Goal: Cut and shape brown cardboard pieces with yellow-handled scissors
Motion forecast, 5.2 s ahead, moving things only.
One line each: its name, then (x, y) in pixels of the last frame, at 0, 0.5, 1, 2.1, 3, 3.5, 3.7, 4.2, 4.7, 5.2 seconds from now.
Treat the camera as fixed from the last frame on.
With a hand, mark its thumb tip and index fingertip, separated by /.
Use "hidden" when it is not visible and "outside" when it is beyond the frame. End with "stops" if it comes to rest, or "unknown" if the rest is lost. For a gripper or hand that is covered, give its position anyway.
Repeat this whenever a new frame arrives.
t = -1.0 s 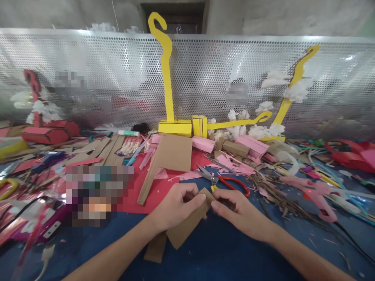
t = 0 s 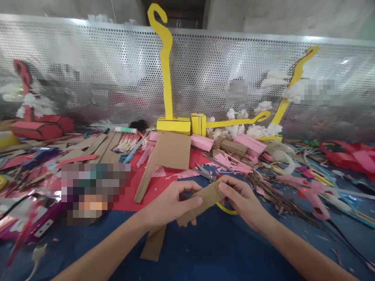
short brown cardboard strip: (201, 201) (198, 185) (190, 178) (185, 182) (195, 187) (196, 196) (194, 200) (196, 198) (196, 196) (196, 200)
scissors with yellow and red handles: (212, 178) (212, 178) (212, 178) (220, 179) (209, 193) (209, 197) (209, 197) (209, 195) (211, 191) (210, 195)
left hand: (205, 198)/(205, 199) (196, 181)/(193, 181) (198, 183)/(197, 186) (187, 170)/(179, 151) (188, 172)/(185, 175) (185, 172)/(185, 175) (185, 172)/(185, 175) (185, 172)/(185, 174) (185, 171)/(186, 176) (189, 175)/(189, 180)
right hand: (219, 184)/(219, 194) (219, 181)/(220, 191) (218, 186)/(217, 181) (224, 185)/(226, 181) (209, 202)/(211, 196) (207, 210)/(212, 206) (207, 210)/(211, 208) (208, 210)/(214, 208) (208, 205)/(209, 198) (209, 208)/(214, 206)

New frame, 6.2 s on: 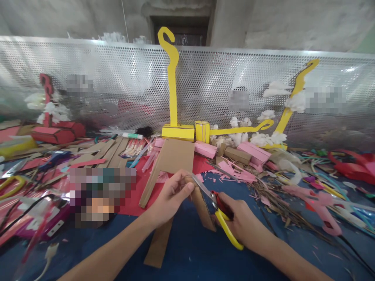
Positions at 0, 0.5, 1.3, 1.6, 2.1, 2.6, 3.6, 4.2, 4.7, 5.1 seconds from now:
short brown cardboard strip: (200, 205) (182, 202) (184, 163) (175, 166) (176, 169) stops
scissors with yellow and red handles: (215, 205) (223, 194) (220, 196) (219, 197) (216, 202) (217, 202) stops
left hand: (194, 184)/(194, 187) (189, 177)/(189, 174) (185, 173)/(176, 187) (189, 176)/(184, 180) (192, 184)/(192, 182) (192, 183)/(192, 185) (193, 186)/(192, 183) (192, 183)/(192, 183) (192, 183)/(192, 186) (195, 186)/(195, 187)
right hand: (213, 213)/(220, 214) (219, 207)/(225, 199) (215, 205)/(222, 201) (214, 208)/(223, 206) (211, 219)/(222, 211) (212, 213)/(227, 213) (210, 219)/(222, 210) (211, 213)/(224, 210) (211, 211)/(229, 211) (214, 214)/(222, 201)

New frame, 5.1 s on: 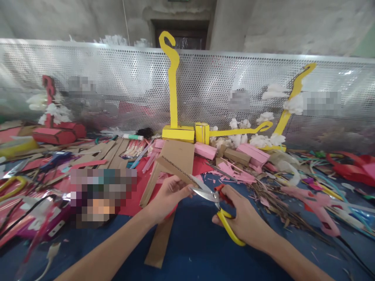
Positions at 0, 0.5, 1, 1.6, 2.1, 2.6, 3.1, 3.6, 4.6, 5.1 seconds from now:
scissors with yellow and red handles: (217, 201) (217, 204) (222, 197) (216, 204) (219, 196) (216, 194) (216, 195) (222, 190) (220, 198) (219, 199)
left hand: (194, 187)/(194, 187) (196, 191)/(196, 191) (189, 178)/(190, 183) (193, 187)/(195, 187) (192, 182)/(192, 185) (193, 182)/(192, 184) (192, 182)/(192, 183) (191, 179)/(190, 179) (196, 188)/(197, 185) (195, 187)/(197, 187)
right hand: (214, 215)/(221, 202) (210, 220)/(226, 213) (215, 205)/(226, 202) (210, 221)/(227, 214) (214, 208)/(223, 202) (218, 206)/(221, 196) (216, 209)/(225, 205) (218, 202)/(224, 191) (211, 209)/(227, 207) (214, 209)/(224, 204)

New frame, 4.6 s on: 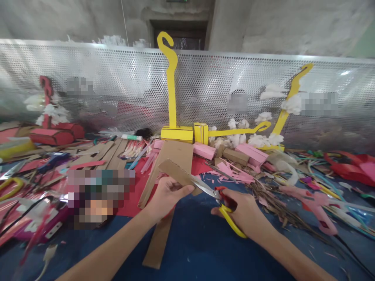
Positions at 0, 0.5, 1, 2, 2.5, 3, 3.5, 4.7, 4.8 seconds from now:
short brown cardboard strip: (179, 175) (180, 176) (180, 179) (178, 180) (180, 181) (182, 174) (182, 178) (187, 194) (188, 193)
left hand: (194, 188)/(195, 186) (193, 187)/(195, 187) (195, 191)/(198, 191) (194, 191)/(196, 191) (195, 190)/(198, 191) (185, 176)/(186, 182) (190, 183)/(188, 180) (198, 194)/(199, 205) (198, 194)/(199, 205)
right hand: (210, 209)/(226, 207) (213, 209)/(223, 204) (210, 213)/(225, 210) (211, 212)/(218, 203) (209, 209)/(230, 211) (217, 197)/(228, 199) (214, 198)/(227, 200) (211, 216)/(227, 212) (211, 215)/(231, 212)

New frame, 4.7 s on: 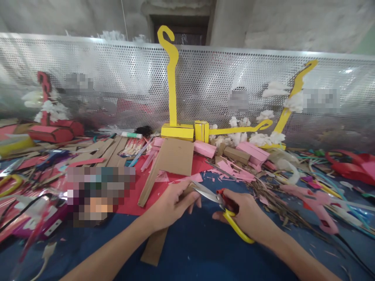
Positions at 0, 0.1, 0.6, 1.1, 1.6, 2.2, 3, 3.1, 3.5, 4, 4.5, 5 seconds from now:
short brown cardboard strip: (187, 192) (189, 192) (187, 193) (186, 194) (186, 193) (186, 198) (187, 200) (187, 200) (187, 200) (190, 189) (183, 200) (187, 198)
scissors with yellow and red handles: (222, 203) (222, 203) (221, 202) (221, 203) (221, 203) (219, 204) (221, 207) (221, 207) (221, 206) (223, 201) (223, 191) (220, 192)
left hand: (199, 193)/(199, 204) (199, 193)/(199, 204) (199, 196)/(200, 204) (197, 196)/(200, 204) (197, 194)/(199, 203) (198, 199)/(202, 207) (202, 201)/(204, 211) (202, 202)/(204, 211) (202, 202)/(204, 213) (197, 189)/(200, 201) (191, 179)/(195, 180) (195, 185)/(194, 179)
right hand: (211, 214)/(227, 210) (212, 213)/(231, 211) (218, 215)/(224, 206) (212, 216)/(227, 210) (212, 215)/(228, 210) (214, 217)/(221, 205) (211, 220)/(222, 206) (211, 220)/(222, 207) (211, 222)/(223, 209) (211, 208)/(232, 211) (218, 198)/(226, 194) (216, 201)/(223, 194)

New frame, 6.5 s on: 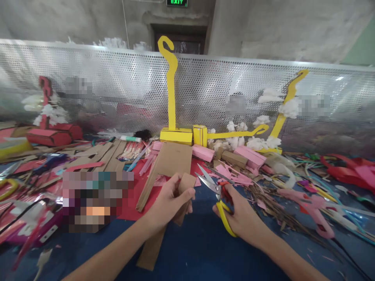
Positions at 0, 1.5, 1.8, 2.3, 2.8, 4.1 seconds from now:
short brown cardboard strip: (184, 200) (197, 211) (197, 213) (187, 210) (184, 190) (184, 197)
scissors with yellow and red handles: (219, 194) (211, 203) (212, 204) (215, 203) (216, 201) (216, 207)
left hand: (196, 188)/(190, 188) (194, 188)/(202, 198) (193, 188)/(201, 199) (192, 184)/(195, 197) (195, 191)/(194, 198) (192, 202)/(195, 208)
right hand: (215, 205)/(221, 197) (210, 217)/(216, 215) (212, 217)/(219, 215) (210, 210)/(224, 212) (214, 215)/(220, 204) (216, 225)/(223, 214)

